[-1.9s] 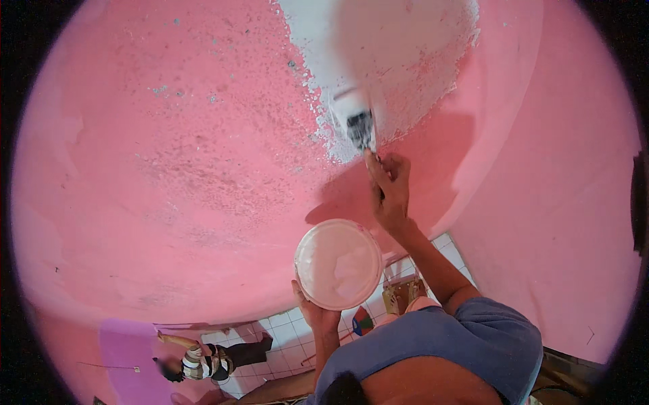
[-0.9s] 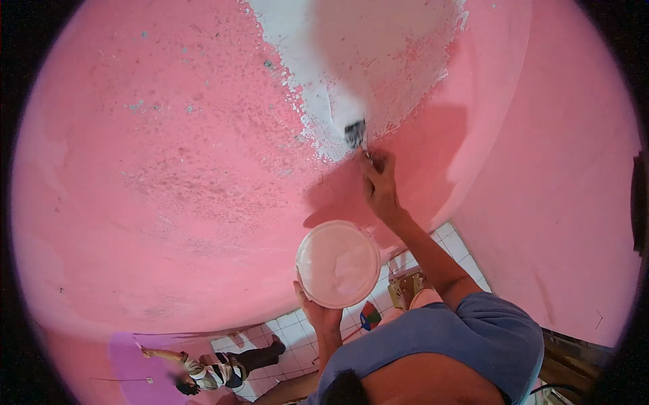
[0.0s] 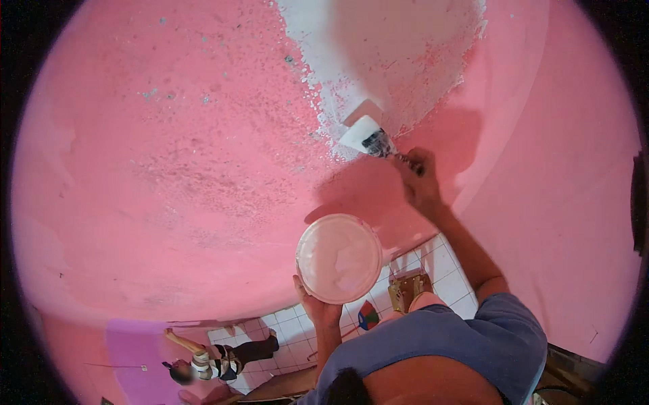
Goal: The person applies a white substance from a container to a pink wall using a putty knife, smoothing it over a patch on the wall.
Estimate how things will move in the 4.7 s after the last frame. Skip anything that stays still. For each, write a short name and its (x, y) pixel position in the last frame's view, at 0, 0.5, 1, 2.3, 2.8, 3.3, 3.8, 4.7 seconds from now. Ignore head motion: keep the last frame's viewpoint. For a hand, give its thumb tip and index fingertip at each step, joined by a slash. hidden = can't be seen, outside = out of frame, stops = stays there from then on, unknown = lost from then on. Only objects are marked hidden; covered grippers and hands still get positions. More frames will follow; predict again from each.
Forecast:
putty knife with black handle: (383, 148) (383, 85) (400, 83) (382, 93) (419, 83) (460, 63) (434, 70) (405, 116)
round tub of white putty: (339, 258) (348, 253) (358, 248) (365, 240) (366, 238) (368, 239) (373, 237) (338, 258)
right hand: (397, 169)/(392, 149) (447, 85)/(402, 84) (457, 87)/(419, 79) (427, 98)/(399, 91) (467, 89)/(438, 81) (498, 80)/(473, 66) (466, 92)/(451, 75) (415, 149)/(414, 127)

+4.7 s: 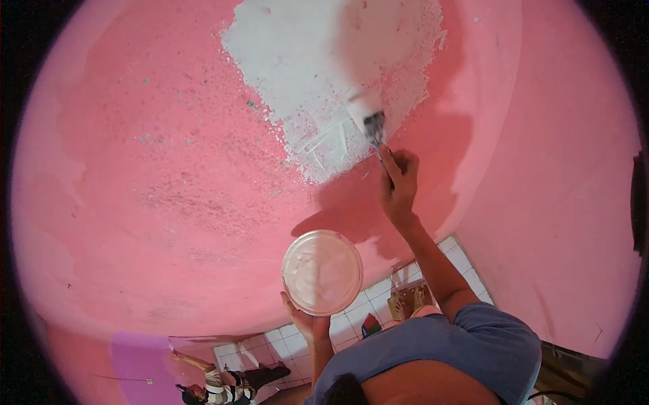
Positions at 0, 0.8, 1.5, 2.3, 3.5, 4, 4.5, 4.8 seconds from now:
putty knife with black handle: (376, 136) (373, 120) (377, 142) (370, 114) (374, 157) (370, 182) (377, 177) (334, 140)
round tub of white putty: (322, 272) (324, 271) (329, 267) (337, 265) (323, 271) (328, 268) stops
left hand: (283, 294)/(291, 274) (283, 290)/(292, 271) (290, 284)/(299, 266) (293, 283)/(304, 264) (284, 289)/(292, 269) (287, 284)/(297, 266) stops
right hand: (389, 166)/(385, 145) (383, 152)/(378, 134) (390, 169)/(383, 150) (383, 155)/(381, 129) (389, 184)/(381, 168) (382, 200)/(372, 188) (390, 195)/(381, 183) (360, 172)/(346, 154)

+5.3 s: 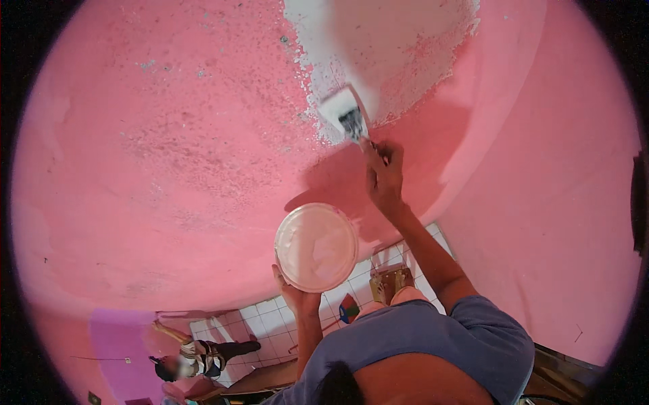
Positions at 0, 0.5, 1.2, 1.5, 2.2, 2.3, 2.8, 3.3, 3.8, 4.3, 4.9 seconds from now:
putty knife with black handle: (355, 130) (372, 81) (400, 55) (377, 70) (378, 88) (404, 80) (389, 93) (377, 97) (402, 77) (419, 66) (438, 103)
round tub of white putty: (316, 247) (322, 248) (338, 234) (344, 230) (353, 221) (355, 218) (360, 213) (365, 207) (365, 208) (365, 209) (360, 211)
left hand: (274, 267)/(282, 246) (279, 266)/(288, 245) (291, 255)/(303, 233) (296, 250)/(309, 229) (306, 241)/(317, 219) (308, 237)/(320, 216) unknown
right hand: (373, 158)/(363, 139) (429, 92)/(388, 82) (451, 65)/(412, 58) (435, 71)/(397, 71) (411, 99)/(407, 86) (437, 96)/(424, 84) (430, 102)/(403, 96) (412, 105)/(396, 96) (436, 87)/(418, 82) (453, 84)/(430, 71) (451, 140)/(441, 125)

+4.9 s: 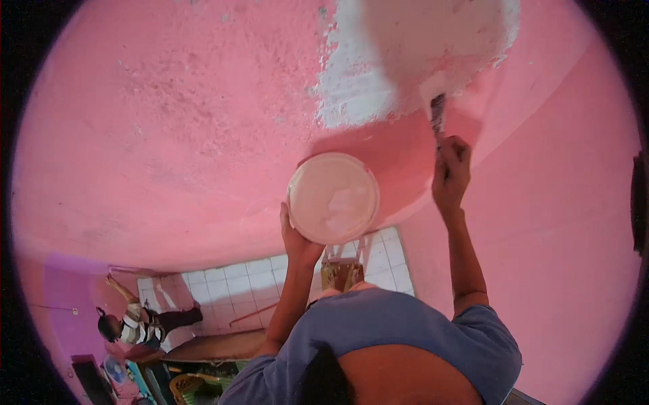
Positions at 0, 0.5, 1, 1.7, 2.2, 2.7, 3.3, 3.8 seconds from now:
putty knife with black handle: (438, 117) (386, 215) (392, 202) (406, 172) (417, 146) (402, 116) (374, 87) (378, 71)
round tub of white putty: (334, 198) (345, 203) (348, 207) (356, 190) (350, 178) (350, 176) (361, 171) (362, 171)
left hand: (283, 205)/(302, 187) (296, 205)/(324, 191) (298, 202)/(329, 190) (298, 181)/(330, 168) (288, 171)/(320, 157) (289, 169)/(322, 156) (304, 175)/(334, 152) (305, 175)/(334, 149)
right hand: (440, 154)/(435, 138) (408, 225)/(392, 210) (420, 213)/(404, 206) (440, 179)/(425, 172) (449, 135)/(435, 128) (440, 117)/(423, 109) (408, 83)/(390, 80) (411, 53)/(387, 55)

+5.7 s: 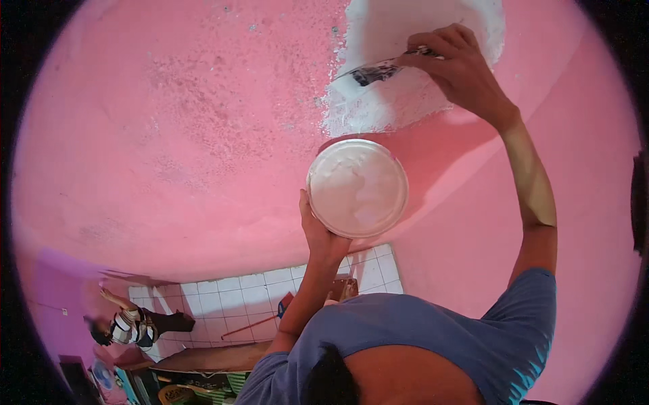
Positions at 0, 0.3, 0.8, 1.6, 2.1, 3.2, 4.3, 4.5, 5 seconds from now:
putty knife with black handle: (386, 69) (418, 67) (425, 84) (385, 98) (370, 125) (356, 117) (344, 163) (358, 137) (350, 159)
round tub of white putty: (357, 188) (342, 201) (320, 213) (319, 214) (301, 222) (295, 225) stops
left hand: (305, 191)/(330, 171) (289, 205)/(313, 185) (270, 221)/(291, 201) (268, 220)/(287, 202) (253, 230)/(270, 210) (248, 234)/(264, 215) stops
right hand: (443, 63)/(417, 56) (454, 76)/(436, 64) (452, 99)/(442, 85) (397, 129)/(397, 112) (369, 150)/(372, 134) (354, 148)/(358, 130) (344, 182)/(346, 169) (355, 164)/(359, 149) (351, 179)/(353, 165)

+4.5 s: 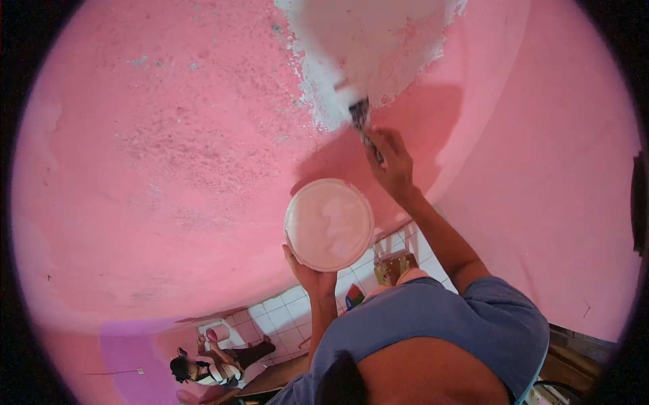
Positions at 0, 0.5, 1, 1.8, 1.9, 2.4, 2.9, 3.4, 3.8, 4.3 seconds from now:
putty knife with black handle: (360, 120) (363, 144) (366, 114) (412, 93) (406, 94) (371, 99) (353, 58) (358, 47) (341, 54) (366, 70)
round tub of white putty: (329, 225) (329, 228) (335, 227) (364, 216) (379, 207) (385, 180) (380, 179) (383, 175) stops
left hand: (282, 248)/(294, 224) (285, 249)/(297, 226) (291, 247)/(301, 225) (320, 229)/(337, 208) (334, 217)/(353, 197) (340, 190)/(360, 168) (350, 188)/(356, 163) (335, 187)/(356, 157) (337, 183)/(360, 158) (340, 186)/(361, 161)
right hand: (368, 148)/(365, 132) (371, 164)/(367, 150) (373, 139)/(372, 122) (445, 86)/(420, 79) (427, 82)/(400, 84) (384, 96)/(364, 101) (377, 35)/(349, 52) (371, 17)/(348, 39) (360, 21)/(335, 46) (381, 32)/(353, 55)

